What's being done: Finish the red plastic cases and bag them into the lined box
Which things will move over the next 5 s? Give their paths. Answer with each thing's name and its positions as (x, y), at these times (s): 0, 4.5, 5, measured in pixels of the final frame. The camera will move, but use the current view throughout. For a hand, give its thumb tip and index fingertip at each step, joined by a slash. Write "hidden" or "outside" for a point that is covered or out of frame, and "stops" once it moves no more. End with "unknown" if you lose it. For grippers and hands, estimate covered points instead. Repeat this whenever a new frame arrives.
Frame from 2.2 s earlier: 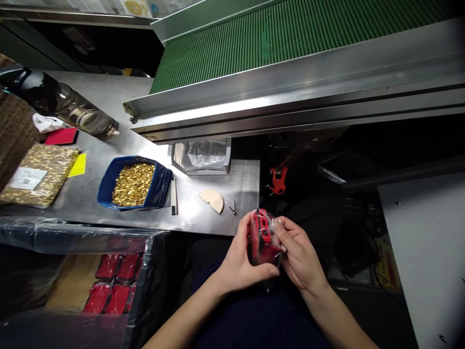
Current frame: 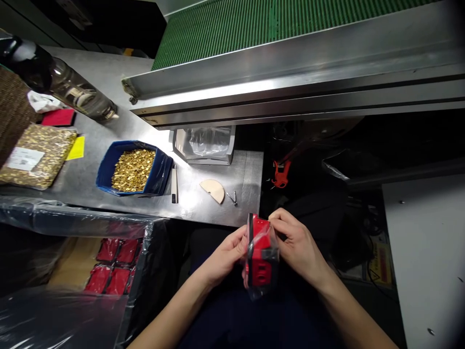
left hand: (254, 242)/(264, 237) (131, 171)/(127, 172) (121, 167)/(119, 171)

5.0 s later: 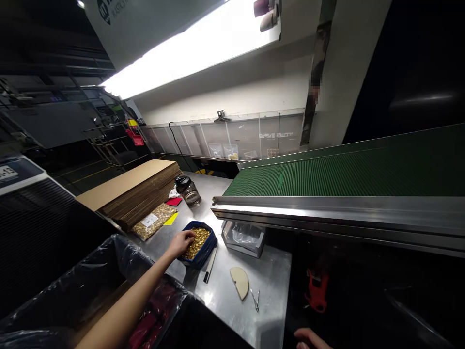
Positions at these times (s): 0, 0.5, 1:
pinch of small brass inserts: hidden (215, 250) (304, 311)
left hand: (198, 236)/(195, 238) (217, 241)/(219, 246) (303, 300)/(304, 321)

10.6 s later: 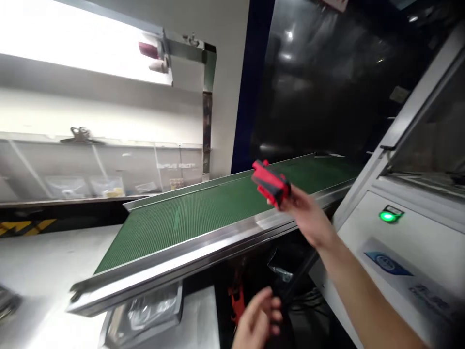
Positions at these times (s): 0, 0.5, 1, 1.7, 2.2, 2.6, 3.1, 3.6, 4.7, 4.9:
red plastic case with black trim: (271, 184) outside outside outside outside outside outside outside outside outside
left hand: (266, 311)/(277, 294) outside outside outside outside outside outside outside outside outside
right hand: (273, 198)/(272, 179) outside outside outside outside outside outside outside outside outside

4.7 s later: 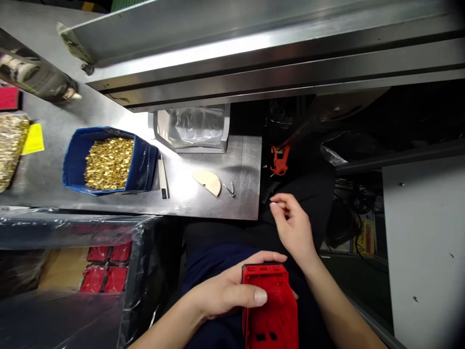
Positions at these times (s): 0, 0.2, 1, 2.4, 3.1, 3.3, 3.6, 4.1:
red plastic case with black trim: (270, 308) (269, 314) (272, 314) (278, 302) (279, 298) (280, 298) (281, 299) (280, 302)
metal nail clipper: (230, 189) (231, 189) (246, 194) (269, 266) (268, 263) (283, 259) (271, 266) (275, 262)
left hand: (269, 301)/(287, 264) (267, 304)/(284, 269) (268, 291)/(284, 264) (273, 300)/(285, 254) (274, 292)/(291, 261) (273, 296)/(291, 268) (276, 295)/(297, 265) (272, 298)/(295, 269)
right hand: (274, 207)/(270, 208) (233, 195)/(232, 188) (244, 197)/(243, 194) (282, 278)/(272, 263) (281, 276)/(267, 261) (296, 266)/(284, 254) (291, 280)/(273, 264) (296, 273)/(282, 261)

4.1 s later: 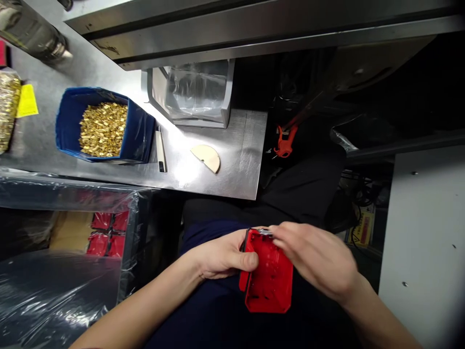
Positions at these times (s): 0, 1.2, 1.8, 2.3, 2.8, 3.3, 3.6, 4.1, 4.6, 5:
red plastic case with black trim: (267, 270) (262, 247) (262, 246) (261, 243) (262, 245) (261, 248) (262, 250) (245, 253) (248, 229) (258, 236)
metal nail clipper: (266, 233) (256, 243) (258, 239) (255, 239) (257, 237) (256, 235) (277, 176) (237, 149) stops
left hand: (259, 264)/(287, 244) (271, 288)/(269, 214) (267, 273)/(267, 211) (272, 273)/(265, 210) (272, 278)/(268, 210) (268, 270)/(269, 213) (255, 261)/(266, 213) (250, 262)/(252, 209) (260, 219)/(252, 205) (253, 201)/(264, 209)
right hand: (287, 246)/(274, 233) (266, 253)/(260, 242) (267, 246)/(261, 240) (265, 247)/(258, 240) (265, 247)/(259, 236) (270, 247)/(255, 238) (282, 186)/(281, 174) (233, 156)/(236, 148) (261, 274)/(256, 251) (263, 267)/(256, 266)

